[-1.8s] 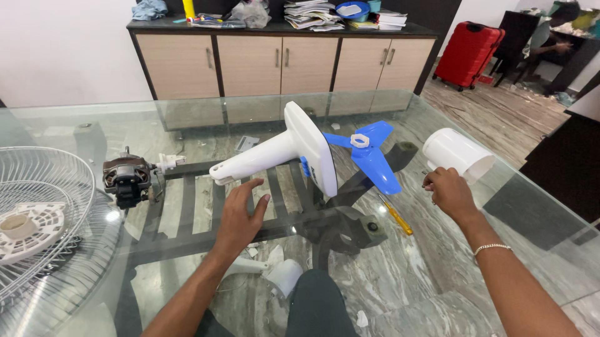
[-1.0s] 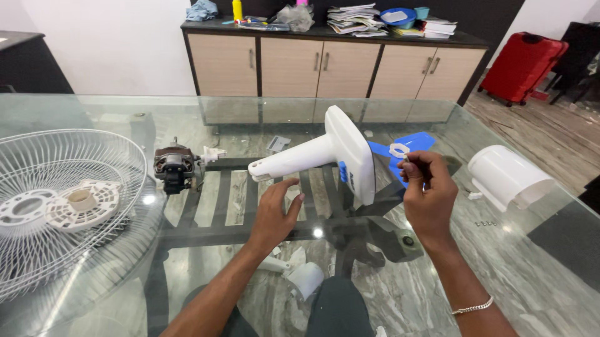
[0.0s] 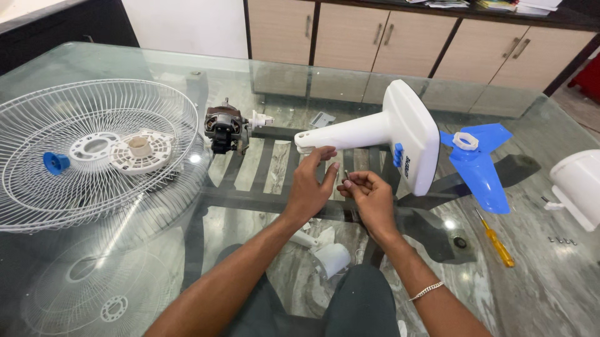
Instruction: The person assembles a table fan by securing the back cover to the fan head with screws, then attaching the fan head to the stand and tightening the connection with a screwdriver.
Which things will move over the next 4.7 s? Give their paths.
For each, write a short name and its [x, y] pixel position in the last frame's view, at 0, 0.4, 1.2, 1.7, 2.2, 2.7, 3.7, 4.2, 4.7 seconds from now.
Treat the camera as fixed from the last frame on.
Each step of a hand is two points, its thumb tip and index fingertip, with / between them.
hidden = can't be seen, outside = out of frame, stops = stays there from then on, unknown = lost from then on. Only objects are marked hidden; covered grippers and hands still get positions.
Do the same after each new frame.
fan motor with white bracket: [226, 128] [226, 128] [233, 127] [232, 141] [234, 149] [233, 152] [240, 155] [241, 155] [244, 160]
long metal screw: [347, 176] [347, 175] [346, 180] [346, 179] [360, 174] [340, 152] hidden hidden hidden
left hand: [336, 166]/[333, 150] [335, 162]/[331, 142] [259, 131]/[252, 116] [259, 146]/[253, 131] [261, 155]/[255, 138] [270, 160]/[261, 132] [275, 161]/[272, 136] [276, 162]/[277, 139] [281, 161]/[279, 137]
right hand: [349, 181]/[348, 177] [349, 180]/[348, 176] [349, 186]/[348, 181] [348, 185]/[347, 180] [356, 178]/[356, 175] [337, 158]/[344, 150] [336, 162]/[332, 164] [333, 162]/[332, 163] [331, 158]/[329, 161]

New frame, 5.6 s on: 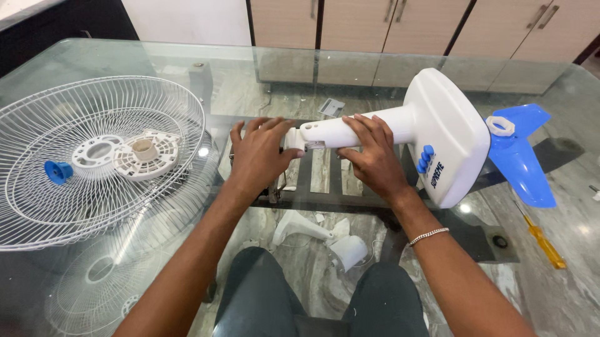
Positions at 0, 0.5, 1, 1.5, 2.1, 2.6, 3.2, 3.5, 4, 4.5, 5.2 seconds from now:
white fan stand with base: [412, 126] [415, 126] [412, 120] [413, 111] [418, 106] [423, 103] [425, 109] [427, 108] [417, 105] stops
fan motor with white bracket: [256, 168] [255, 171] [257, 180] [262, 192] [266, 195] [269, 198] [267, 199] [267, 200] [262, 208] [271, 210] [271, 210]
left hand: [302, 155]/[292, 119] [301, 164]/[306, 136] [300, 159]/[301, 125] [300, 160]/[298, 119] [306, 159]/[307, 105] [309, 157]/[309, 107] [306, 160]/[307, 97] [305, 161]/[308, 97] [305, 169]/[306, 108] [307, 163]/[310, 108] [303, 162]/[304, 99]

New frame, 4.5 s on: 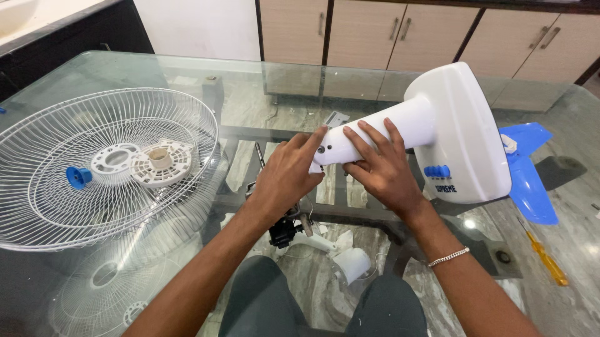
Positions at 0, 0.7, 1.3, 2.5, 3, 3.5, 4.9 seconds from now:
white fan stand with base: [429, 124] [430, 123] [422, 123] [420, 116] [422, 114] [422, 112] [417, 102]
left hand: [319, 177]/[323, 125] [315, 176]/[317, 116] [310, 180]/[316, 123] [325, 180]/[321, 125] [325, 179]/[323, 127] [322, 176]/[322, 127] [321, 176]/[322, 142]
right hand: [350, 167]/[344, 168] [349, 170]/[348, 169] [346, 168]/[348, 169] [340, 176]/[339, 172] [337, 179]/[336, 175] [339, 176]/[336, 171] [366, 150]/[351, 137]

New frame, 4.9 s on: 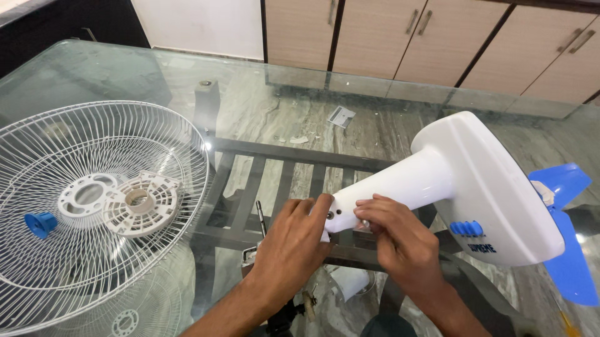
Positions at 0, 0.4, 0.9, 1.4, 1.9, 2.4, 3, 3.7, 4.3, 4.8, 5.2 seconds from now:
white fan stand with base: [450, 178] [448, 179] [444, 176] [445, 175] [443, 175] [439, 177] [437, 179] [432, 183] [435, 189] [439, 195] [434, 197]
fan motor with white bracket: [285, 307] [284, 305] [283, 304] [284, 304] [285, 304] [283, 305] [279, 299] [280, 299] [279, 297] [277, 294] [269, 288]
long metal screw: [362, 225] [351, 209] [331, 210] hidden hidden hidden [322, 208] hidden hidden hidden hidden
left hand: [322, 245]/[326, 207] [320, 247]/[325, 207] [319, 243]/[325, 204] [319, 241]/[325, 205] [321, 240]/[322, 188] [319, 244]/[323, 200] [326, 247]/[318, 202] [327, 251]/[319, 183] [328, 256]/[317, 179] [327, 256]/[316, 181] [321, 263]/[320, 185]
right hand: [380, 224]/[363, 210] [367, 213]/[347, 187] [348, 216]/[340, 206] [337, 227]/[332, 211] [336, 223]/[334, 207] [331, 222]/[331, 212] [328, 218]/[331, 208] [320, 214]/[323, 206] [331, 220]/[322, 212] [340, 257]/[325, 219] [338, 241]/[326, 220]

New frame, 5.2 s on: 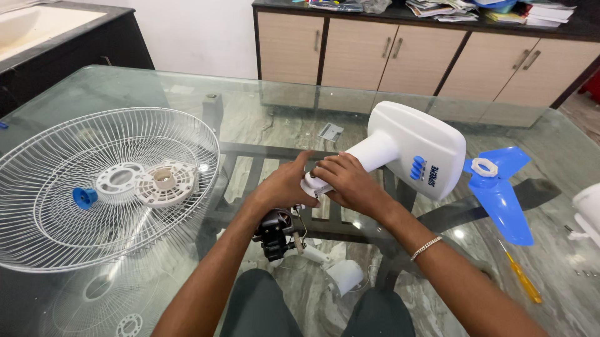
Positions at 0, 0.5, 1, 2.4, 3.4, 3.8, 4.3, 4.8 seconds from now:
white fan stand with base: [394, 149] [404, 170] [404, 174] [400, 159] [402, 156] [401, 155] [402, 157] [407, 171]
fan motor with white bracket: [275, 230] [262, 223] [260, 218] [258, 223] stops
left hand: [315, 207]/[311, 151] [304, 210]/[318, 158] [301, 201]/[295, 181] [297, 202]/[300, 177] [313, 203]/[300, 170] [311, 199]/[303, 175] [303, 199]/[302, 170] [314, 220]/[314, 174]
right hand: [327, 194]/[317, 174] [319, 198]/[313, 178] [314, 197]/[309, 173] [317, 203]/[309, 173] [327, 193]/[314, 169] [322, 200]/[325, 167] [321, 198]/[323, 167] [330, 199]/[335, 181]

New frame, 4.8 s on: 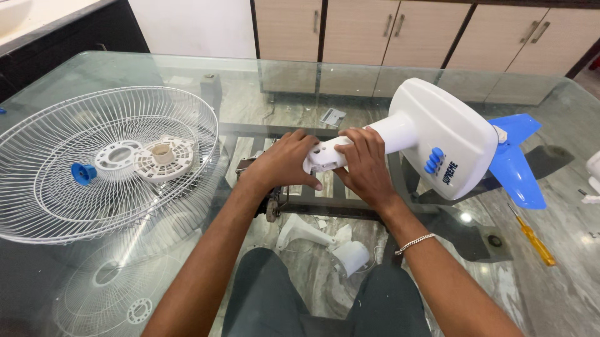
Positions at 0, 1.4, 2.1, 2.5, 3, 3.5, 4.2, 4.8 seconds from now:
white fan stand with base: [412, 134] [412, 120] [408, 125] [408, 122] [408, 124] [408, 123] [415, 123] [415, 123]
yellow-handled screwdriver: [534, 241] [534, 241] [534, 241] [528, 226] [530, 227] outside [365, 115] [351, 133]
left hand: [318, 189]/[316, 143] [314, 178]/[306, 141] [312, 178]/[306, 141] [313, 180]/[305, 142] [315, 181]/[307, 144] [315, 180]/[306, 142] [316, 186]/[306, 143] [315, 186]/[308, 143]
right hand: [333, 168]/[338, 147] [342, 158]/[342, 131] [475, 194]/[486, 188] [501, 228]/[541, 225] [506, 233]/[528, 231] [558, 187]/[571, 183] [340, 129]/[349, 118] [348, 147]/[353, 138]

